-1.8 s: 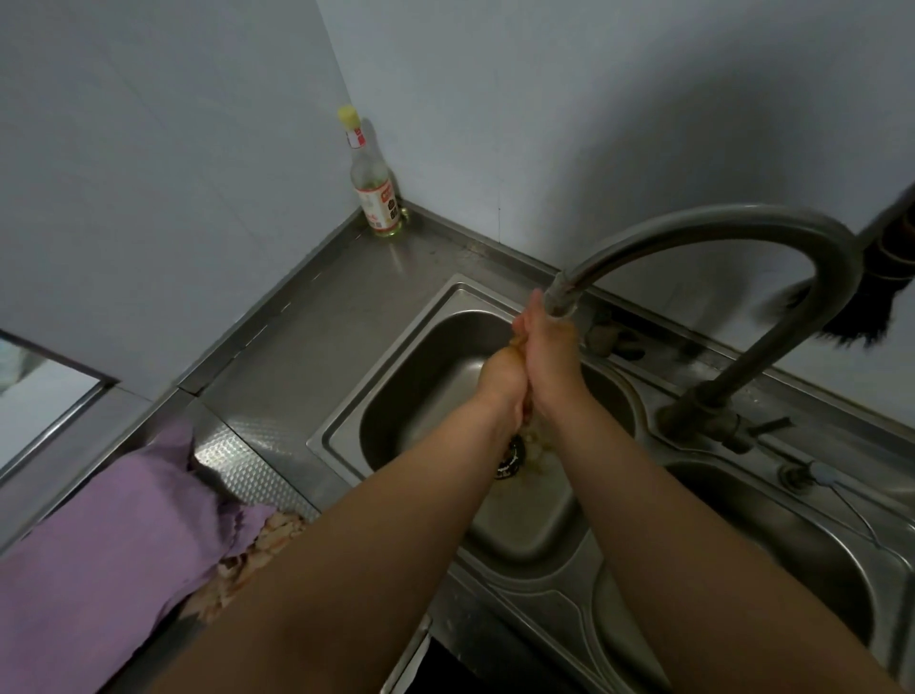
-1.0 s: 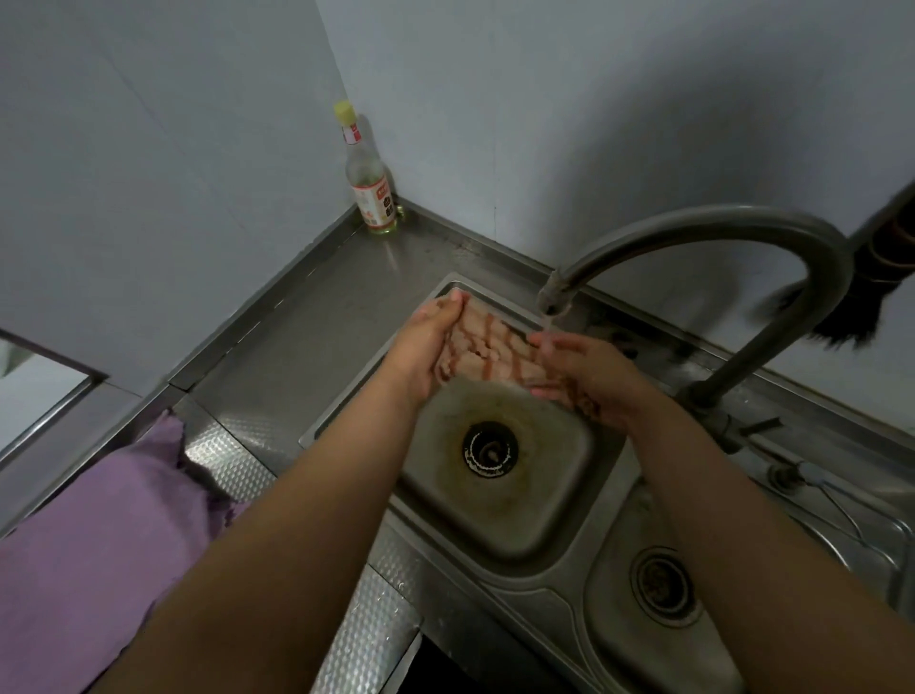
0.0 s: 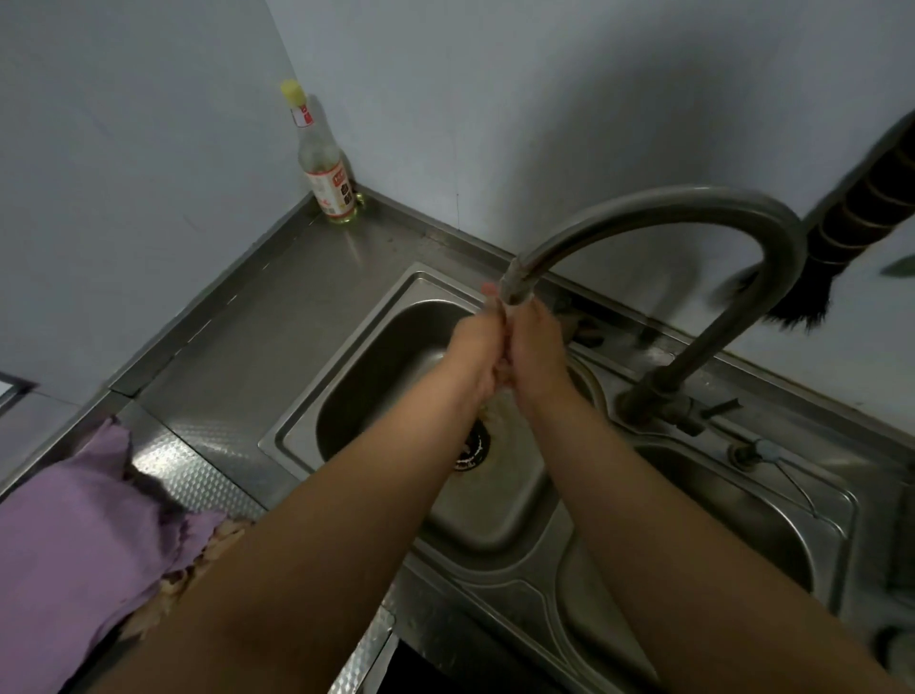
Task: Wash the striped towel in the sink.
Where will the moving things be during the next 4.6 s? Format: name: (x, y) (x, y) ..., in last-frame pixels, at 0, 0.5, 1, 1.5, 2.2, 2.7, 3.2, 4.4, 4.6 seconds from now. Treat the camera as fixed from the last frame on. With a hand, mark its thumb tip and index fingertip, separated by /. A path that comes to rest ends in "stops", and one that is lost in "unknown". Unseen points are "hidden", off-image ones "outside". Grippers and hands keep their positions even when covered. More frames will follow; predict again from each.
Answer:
beige towel with orange stripes: (505, 369) (481, 351) (479, 344) (480, 344) (482, 345) (483, 339) (456, 343) (472, 332) (464, 362)
left hand: (498, 296)/(526, 317) (450, 329)/(488, 337) (461, 332)/(481, 344) (516, 355)/(507, 356) (456, 333)/(483, 339) (443, 323)/(485, 342) (393, 299)/(409, 314) (437, 291)/(453, 325) (438, 282)/(473, 323)
right hand: (490, 297)/(472, 311) (507, 297)/(485, 314) (504, 302)/(495, 306) (452, 330)/(440, 327) (498, 307)/(488, 306) (501, 294)/(493, 305) (513, 338)/(508, 340) (533, 303)/(511, 338) (509, 293)/(488, 307)

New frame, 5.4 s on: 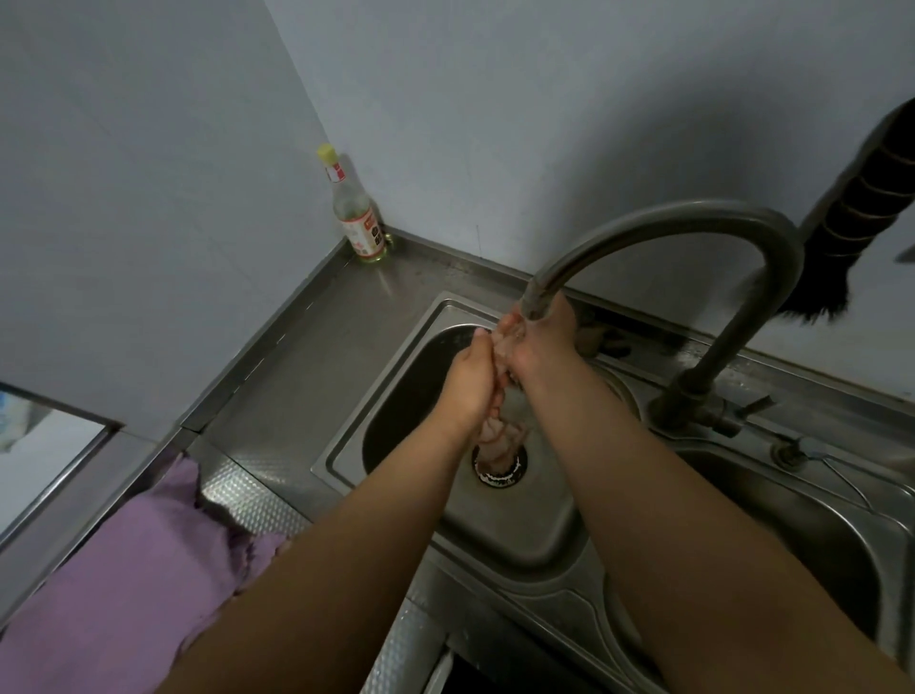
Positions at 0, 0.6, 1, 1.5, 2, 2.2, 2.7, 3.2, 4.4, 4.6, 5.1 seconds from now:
beige towel with orange stripes: (500, 401) (513, 382) (522, 354) (521, 408) (519, 384) (512, 369) (669, 448) (626, 476) (477, 507) (507, 438) (515, 466)
left hand: (484, 329)/(512, 370) (496, 307)/(526, 322) (488, 345)/(491, 342) (509, 309)/(542, 337) (508, 362)/(521, 375) (480, 338)/(497, 358) (631, 439)/(636, 440) (618, 512)/(629, 491) (530, 514)/(524, 520) (509, 464)/(496, 423) (513, 440)/(533, 397)
right hand: (532, 287)/(539, 309) (518, 356)/(489, 368) (536, 340)/(527, 323) (504, 312)/(502, 347) (519, 311)/(513, 321) (533, 325)/(532, 351) (689, 401)/(744, 409) (617, 419)/(616, 418) (482, 435)/(446, 410) (502, 450)/(504, 409) (500, 497)/(509, 488)

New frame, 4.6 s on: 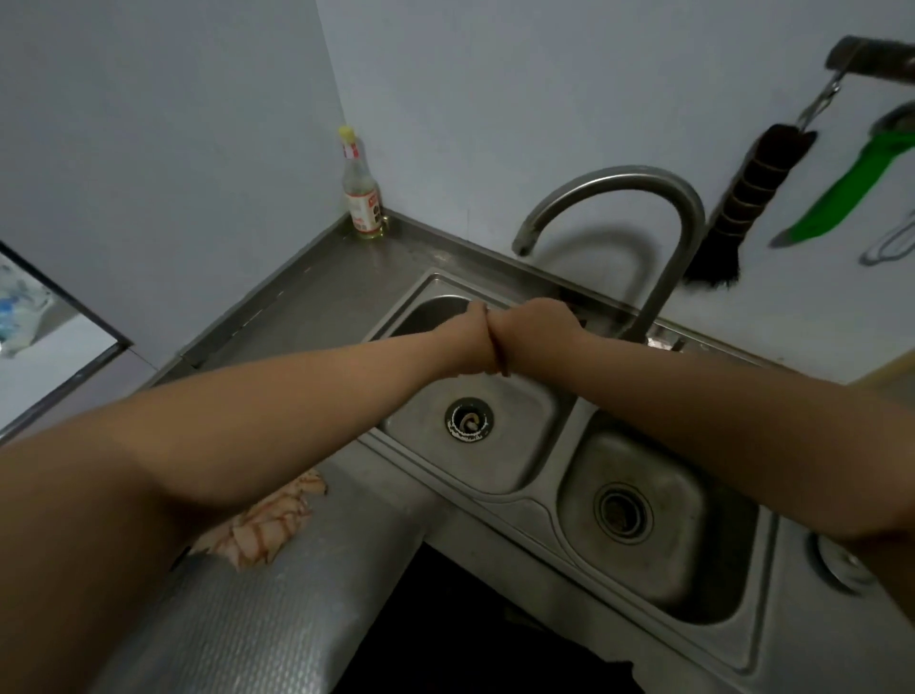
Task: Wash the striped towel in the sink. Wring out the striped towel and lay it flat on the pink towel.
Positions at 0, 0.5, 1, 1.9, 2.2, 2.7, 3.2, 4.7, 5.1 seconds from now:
beige towel with orange stripes: (496, 343) (502, 360) (471, 384) (503, 362) (504, 362) (490, 334) (389, 327) outside outside
left hand: (497, 363)/(487, 337) (501, 344)/(518, 313) (512, 384)/(512, 394) (513, 331)/(537, 301) (524, 337)/(541, 315) (484, 351)/(479, 312) (357, 306)/(375, 324) outside outside
right hand: (493, 347)/(496, 321) (490, 381)/(499, 370) (502, 364)/(475, 314) (494, 360)/(501, 351) (498, 375)/(509, 363) (499, 330)/(501, 323) (366, 304)/(398, 304) outside outside

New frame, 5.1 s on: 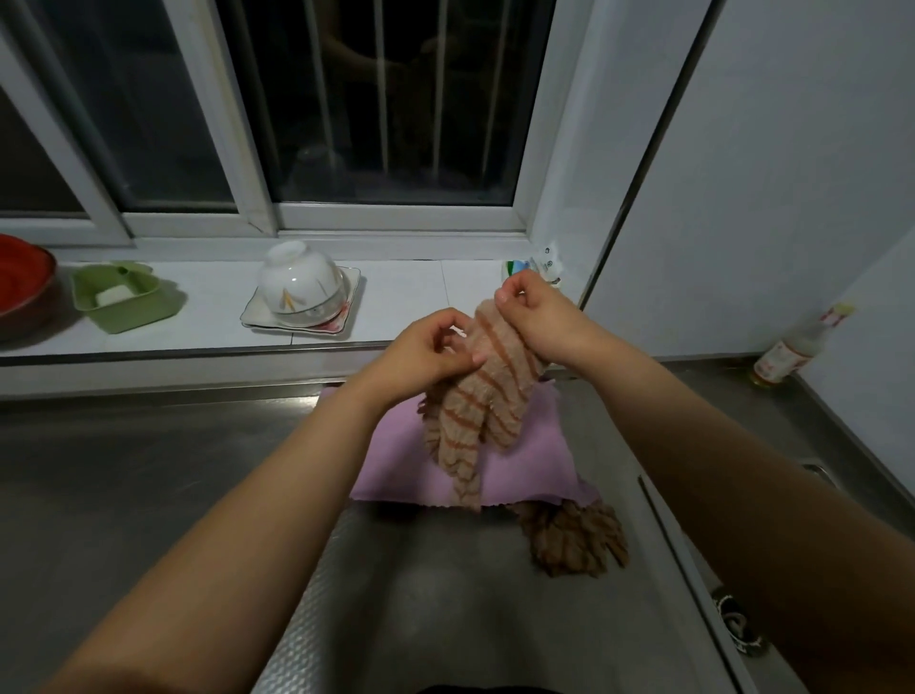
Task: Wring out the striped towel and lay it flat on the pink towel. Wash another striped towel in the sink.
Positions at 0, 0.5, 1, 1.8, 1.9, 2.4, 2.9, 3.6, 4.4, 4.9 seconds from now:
beige towel with orange stripes: (482, 393) (457, 387) (444, 363) (444, 440) (441, 440) (434, 443) (437, 448) (437, 441) (396, 423) (396, 423)
beige towel with orange stripes: (572, 535) (572, 535) (572, 535) (572, 535) (572, 535) (572, 535) (572, 535) (581, 536) (670, 547) (808, 577)
left hand: (485, 353)/(480, 341) (414, 343)/(414, 350) (405, 301)/(387, 310) (416, 460)/(412, 458) (382, 443)/(372, 443) (344, 473)/(343, 488) (378, 399)/(375, 403) (413, 417)/(402, 401) (695, 545)/(694, 527) outside
right hand: (492, 286)/(494, 297) (506, 305)/(506, 300) (502, 291)/(504, 297) (505, 481)/(504, 472) (506, 481)/(506, 477) (504, 484)/(503, 472) (500, 471)/(504, 460) (538, 483)/(550, 479) (741, 506)/(735, 510) outside

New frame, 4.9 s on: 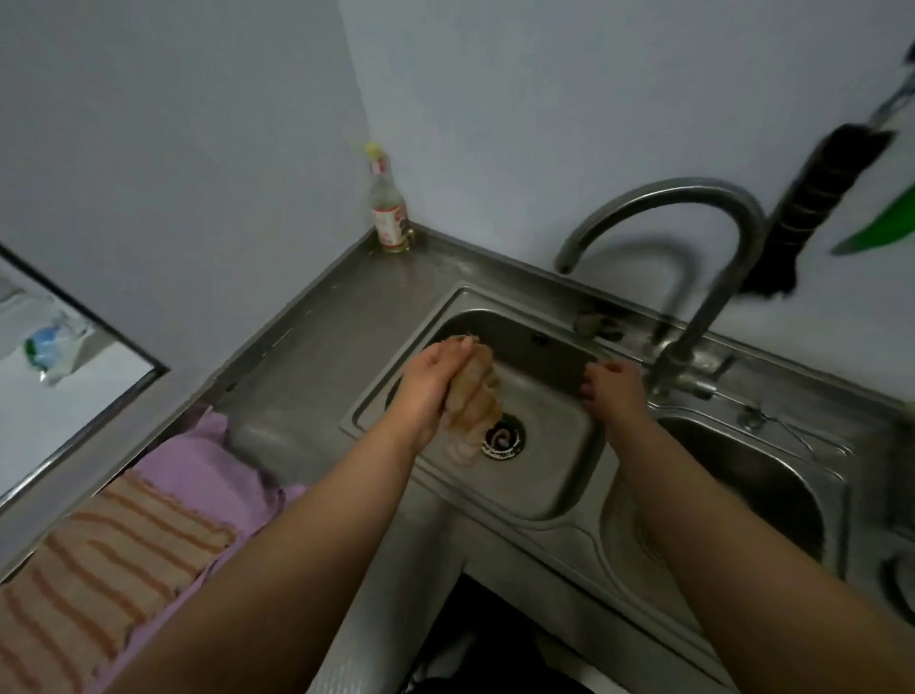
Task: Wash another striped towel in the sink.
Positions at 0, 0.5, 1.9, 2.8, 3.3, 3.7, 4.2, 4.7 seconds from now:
beige towel with orange stripes: (469, 398) (581, 333) (598, 318) (565, 340) (572, 339) (554, 326) (573, 333) (557, 330)
left hand: (472, 342)/(486, 361) (525, 310)/(556, 310) (559, 298)/(576, 304) (533, 284)/(552, 306) (545, 292)/(562, 313) unknown
right hand: (591, 364)/(594, 365) (720, 362)/(731, 365) (589, 295)/(569, 306) (543, 294)/(534, 318) (554, 287)/(543, 308) (535, 278)/(523, 306) (564, 281)/(554, 304) (554, 285)/(544, 307)

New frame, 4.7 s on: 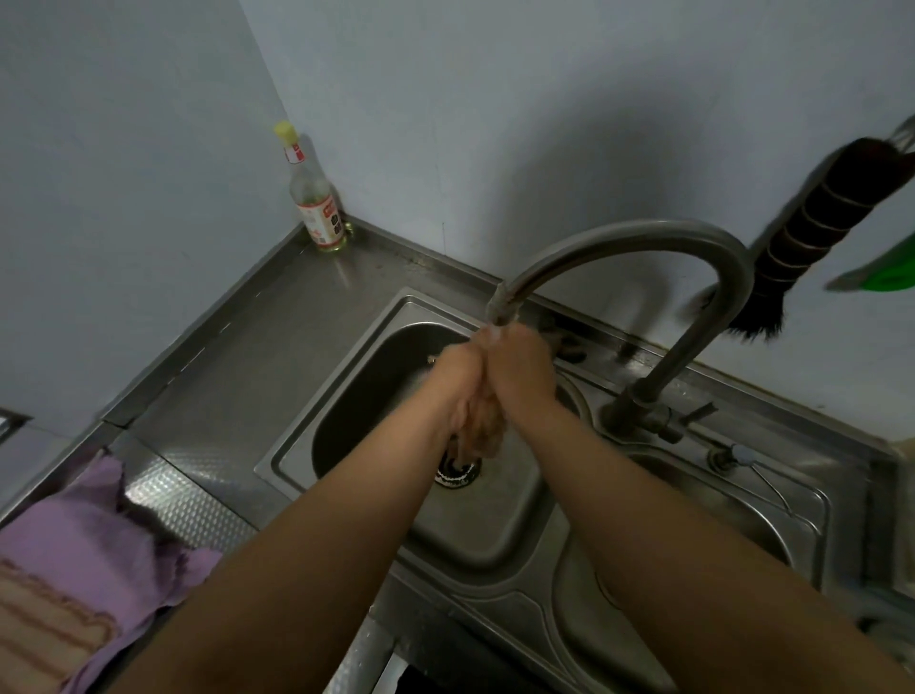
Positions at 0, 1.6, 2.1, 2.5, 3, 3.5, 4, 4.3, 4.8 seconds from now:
beige towel with orange stripes: (478, 418) (460, 360) (469, 426) (468, 399) (445, 374) (484, 438) (474, 417) (452, 391) (463, 382)
left hand: (485, 335)/(499, 351) (429, 327)/(451, 337) (456, 318)/(470, 330) (466, 316)/(498, 348) (444, 322)/(455, 340) (459, 323)/(477, 339) (471, 320)/(496, 347) (458, 342)/(476, 345) (457, 338)/(463, 344)
right hand: (493, 324)/(483, 349) (472, 321)/(465, 339) (464, 314)/(455, 345) unknown

